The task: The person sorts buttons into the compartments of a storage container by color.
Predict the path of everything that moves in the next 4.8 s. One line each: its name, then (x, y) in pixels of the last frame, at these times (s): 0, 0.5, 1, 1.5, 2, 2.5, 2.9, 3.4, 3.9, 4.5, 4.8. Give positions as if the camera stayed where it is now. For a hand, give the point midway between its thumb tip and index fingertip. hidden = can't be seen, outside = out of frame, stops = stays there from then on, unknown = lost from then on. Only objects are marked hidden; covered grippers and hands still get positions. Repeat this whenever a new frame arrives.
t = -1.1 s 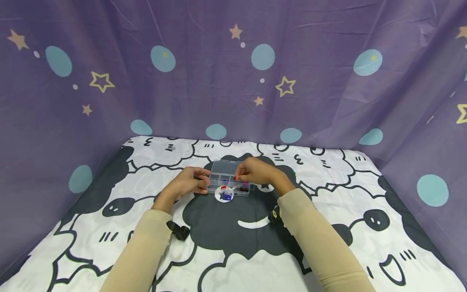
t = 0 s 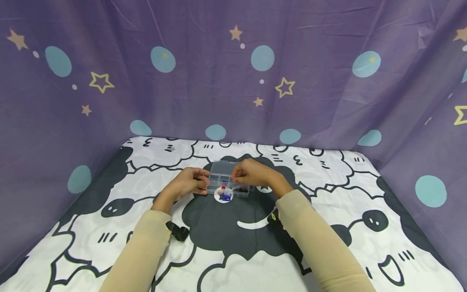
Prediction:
red button: hidden hidden (295, 196) (295, 196) (295, 197) (294, 197) (293, 197) (294, 197) (288, 191) (276, 184) (265, 183)
right hand: (228, 181) (246, 183) (266, 185) (285, 194) (291, 199) (290, 198) (290, 198) (291, 198) (283, 192) (271, 185) (259, 183)

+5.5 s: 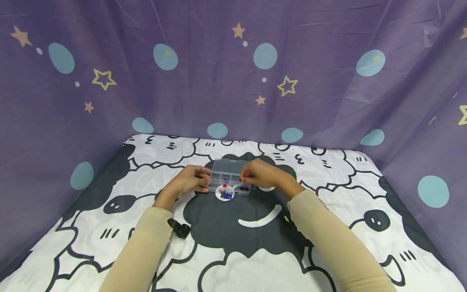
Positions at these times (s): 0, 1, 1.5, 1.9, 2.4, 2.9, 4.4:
red button: (242, 180) (224, 186) stops
right hand: (237, 180) (219, 182) (232, 177) (251, 171) (275, 167) (287, 169) (290, 172)

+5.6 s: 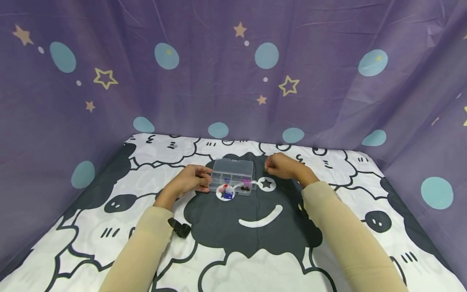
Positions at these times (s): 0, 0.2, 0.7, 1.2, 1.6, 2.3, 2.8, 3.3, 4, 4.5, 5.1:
green button: (266, 170) (260, 170) (246, 169) (229, 170) (220, 173) (218, 179) stops
right hand: (263, 171) (257, 170) (241, 169) (226, 171) (217, 173) (223, 172) (250, 171) (271, 173) (287, 185) stops

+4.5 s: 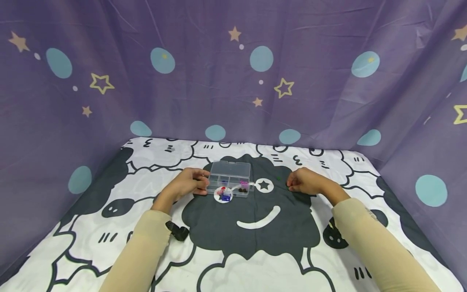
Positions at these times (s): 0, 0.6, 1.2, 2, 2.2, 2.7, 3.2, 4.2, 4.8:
green button: (289, 188) (289, 187) (280, 179) (260, 171) (254, 171) (242, 172) (231, 173) (216, 176) (217, 181)
right hand: (284, 189) (284, 188) (276, 181) (255, 173) (249, 173) (238, 174) (227, 175) (211, 176) (228, 174)

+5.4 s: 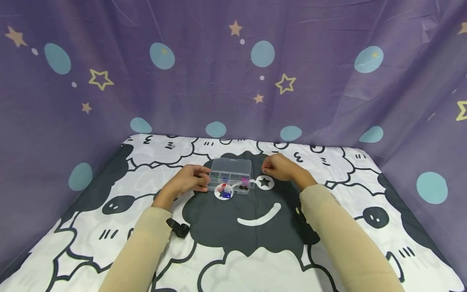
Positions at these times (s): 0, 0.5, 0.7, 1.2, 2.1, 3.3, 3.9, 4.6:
green button: hidden (279, 176) (279, 176) (279, 175) (279, 173) (240, 170) (221, 172) (216, 173)
right hand: (258, 171) (272, 173) (275, 174) (275, 175) (274, 173) (236, 170) (218, 174) (212, 174)

